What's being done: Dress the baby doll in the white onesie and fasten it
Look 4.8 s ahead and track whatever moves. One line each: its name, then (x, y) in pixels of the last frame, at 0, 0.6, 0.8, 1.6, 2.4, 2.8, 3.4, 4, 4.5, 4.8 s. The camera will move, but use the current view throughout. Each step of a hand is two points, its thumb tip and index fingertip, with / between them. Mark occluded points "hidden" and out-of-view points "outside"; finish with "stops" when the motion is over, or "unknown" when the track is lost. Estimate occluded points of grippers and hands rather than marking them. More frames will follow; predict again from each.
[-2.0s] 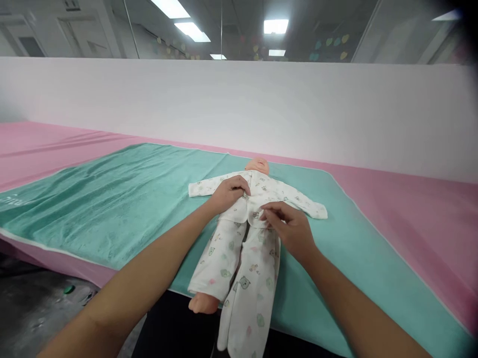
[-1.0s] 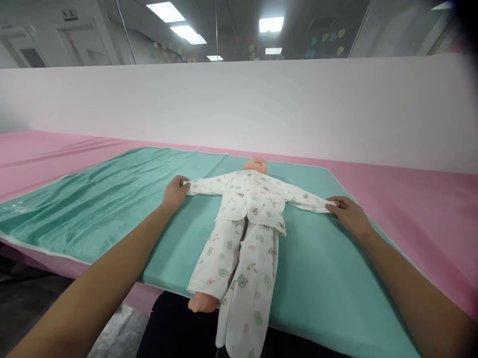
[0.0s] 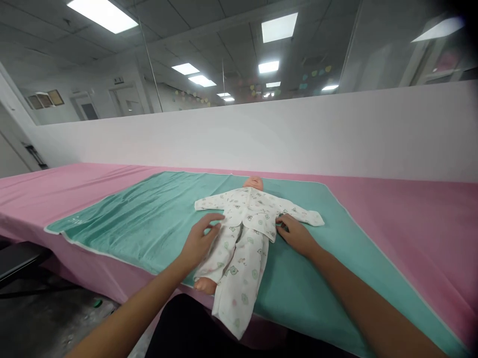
left hand: (219, 224)/(226, 219) (251, 191)/(253, 191) (249, 191)/(249, 193) (240, 224)/(245, 212) (199, 276)/(207, 272) (207, 287)/(213, 271) (206, 281)/(208, 276) (204, 288)/(209, 280) (208, 292)/(211, 284) (204, 292)/(212, 287)

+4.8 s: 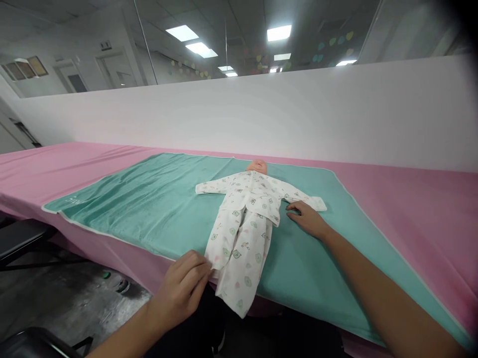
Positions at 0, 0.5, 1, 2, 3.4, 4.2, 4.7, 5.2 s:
baby doll: (251, 199) (251, 199) (251, 199) (251, 199) (251, 199) (248, 199) (257, 182) (258, 183)
white printed baby shirt: (253, 193) (253, 193) (253, 193) (257, 194) (255, 193) (251, 190) (258, 173) (257, 175)
white printed baby pants: (239, 248) (238, 250) (238, 250) (233, 247) (233, 247) (235, 248) (252, 220) (252, 223)
left hand: (206, 274)/(215, 270) (197, 288)/(209, 284) (192, 278)/(202, 273) (200, 187)/(205, 179) unknown
right hand: (289, 212)/(286, 211) (289, 212)/(286, 210) (289, 212)/(286, 210) (303, 199)/(303, 197) (354, 229)/(353, 220) (265, 198)/(260, 197) (271, 180)/(272, 176) (261, 202)/(264, 201)

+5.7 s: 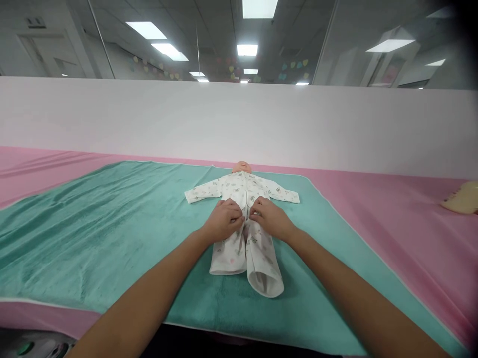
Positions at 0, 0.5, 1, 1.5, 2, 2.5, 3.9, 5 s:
white printed baby pants: (246, 245) (244, 245) (243, 242) (246, 239) (252, 231) (252, 227) (244, 237) (244, 237)
left hand: (244, 218)/(237, 228) (247, 219)/(233, 228) (244, 220)/(231, 231) (236, 268)/(238, 266) (259, 276)/(269, 255) (275, 256)/(282, 253) (236, 202)/(238, 204) unknown
right hand: (252, 215)/(251, 217) (251, 215)/(254, 217) (259, 207)/(261, 210) (263, 207)/(275, 219) (277, 200)/(277, 212) (270, 204)/(272, 222) (277, 186)/(273, 185) (276, 204)/(275, 215)

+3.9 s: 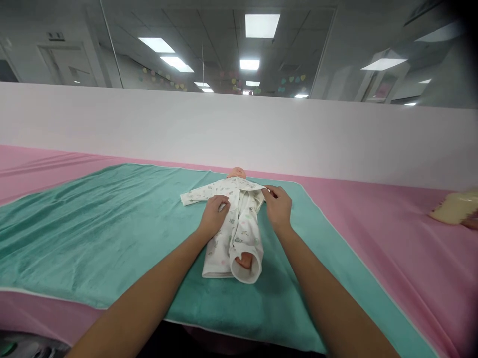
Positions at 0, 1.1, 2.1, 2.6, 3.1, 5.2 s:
white printed baby shirt: (239, 188) (237, 186) (237, 186) (237, 186) (237, 186) (230, 184)
white baby onesie: hidden hidden hidden (221, 269) (307, 234) (314, 230)
right hand: (265, 190)/(262, 189) (266, 208)/(265, 218) (263, 197)/(259, 199) (184, 316)/(196, 241) (304, 234)/(304, 218) (244, 184)/(244, 192)

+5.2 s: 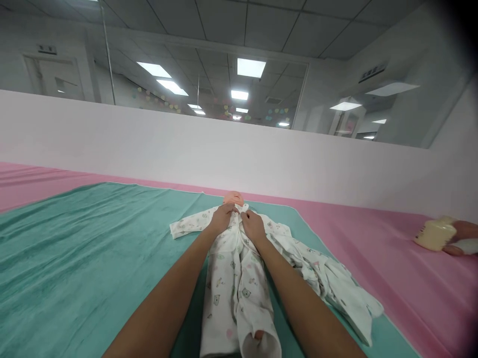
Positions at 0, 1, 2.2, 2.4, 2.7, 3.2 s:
white printed baby shirt: (235, 219) (249, 216) (214, 206) (212, 205) (213, 214) (213, 214)
left hand: (231, 210)/(239, 213) (234, 229)/(240, 228) (218, 215)/(217, 212) (220, 217)/(217, 215) (221, 218)/(216, 226) (216, 254)/(216, 233)
right hand: (243, 212)/(243, 221) (242, 224)/(242, 231) (237, 209)/(241, 207) (244, 209)/(246, 214) (248, 212)/(247, 221) (253, 240)/(263, 243)

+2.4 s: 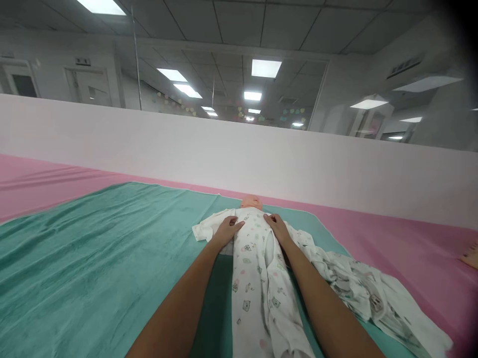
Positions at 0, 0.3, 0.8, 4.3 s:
white printed baby shirt: (250, 214) (258, 225) stops
white printed baby pants: (261, 288) (261, 291) (263, 301) outside
left hand: (243, 222)/(238, 219) (245, 223)/(239, 231) (244, 261)/(239, 238) outside
right hand: (266, 215)/(268, 220) (272, 218)/(269, 227) (278, 248)/(288, 251) (265, 324)/(244, 303)

